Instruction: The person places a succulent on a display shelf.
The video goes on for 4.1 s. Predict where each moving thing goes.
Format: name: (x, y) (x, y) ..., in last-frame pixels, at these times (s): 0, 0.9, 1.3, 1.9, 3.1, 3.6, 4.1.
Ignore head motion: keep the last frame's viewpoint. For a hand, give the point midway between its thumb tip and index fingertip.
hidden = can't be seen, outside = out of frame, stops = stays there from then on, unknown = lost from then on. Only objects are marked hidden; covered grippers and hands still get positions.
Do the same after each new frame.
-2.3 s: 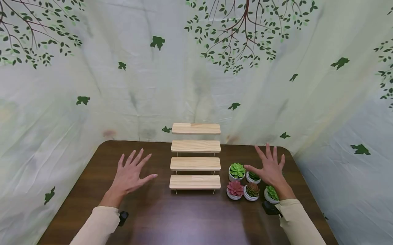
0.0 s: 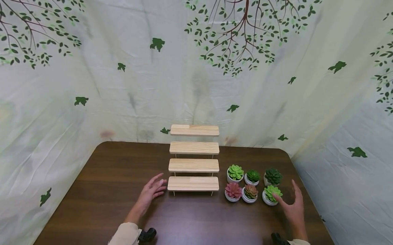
light green succulent in white pot: (271, 195) (271, 195) (272, 195) (272, 195) (261, 177) (246, 166) (233, 158)
left hand: (157, 177) (164, 185) stops
right hand: (278, 186) (268, 197) (268, 198) (267, 198) (252, 178) (238, 168) (227, 160)

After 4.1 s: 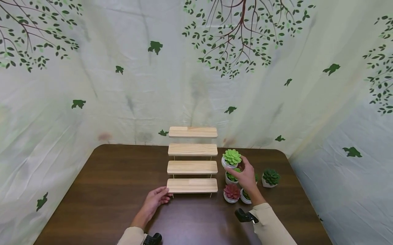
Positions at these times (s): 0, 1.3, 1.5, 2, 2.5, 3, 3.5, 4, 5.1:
light green succulent in white pot: (231, 159) (193, 130) (187, 129) (183, 127) (177, 125) stops
right hand: (225, 161) (186, 133) (181, 131) (178, 130) (172, 129) (172, 127) (190, 126) (213, 136) (242, 174)

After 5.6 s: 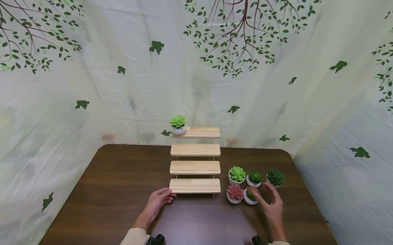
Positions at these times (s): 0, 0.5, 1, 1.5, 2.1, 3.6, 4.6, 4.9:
red-green succulent in white pot: (251, 195) (251, 195) (252, 195) (252, 195) (253, 195) (241, 165) (218, 141) (211, 133)
right hand: (254, 188) (253, 195) (247, 195) (246, 195) (247, 195) (235, 166) (212, 141) (205, 134)

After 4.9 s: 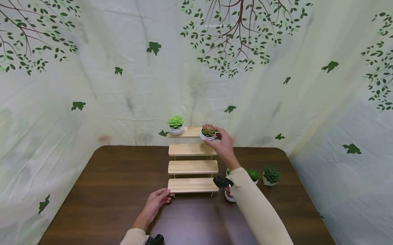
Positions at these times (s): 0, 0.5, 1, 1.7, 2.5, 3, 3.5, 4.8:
red-green succulent in white pot: (208, 133) (200, 126) (195, 127) (192, 126) stops
right hand: (203, 134) (194, 127) (189, 127) (187, 126) (198, 129) (211, 138) (222, 157) (232, 194)

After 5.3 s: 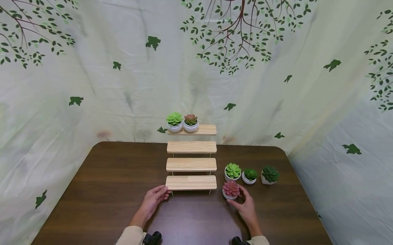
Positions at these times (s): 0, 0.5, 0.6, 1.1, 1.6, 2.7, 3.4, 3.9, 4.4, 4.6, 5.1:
pink succulent in white pot: (231, 191) (230, 191) (231, 191) (230, 192) (230, 191) (223, 157) (218, 132) (213, 124) (209, 123) stops
right hand: (227, 191) (225, 191) (225, 191) (225, 192) (224, 191) (217, 157) (212, 134) (207, 126) (204, 124) stops

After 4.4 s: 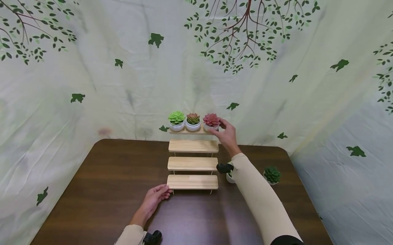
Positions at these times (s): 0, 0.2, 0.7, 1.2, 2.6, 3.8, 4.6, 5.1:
right hand: (207, 123) (206, 122) (205, 122) (216, 127) (235, 167) (230, 178) (227, 173) (226, 173)

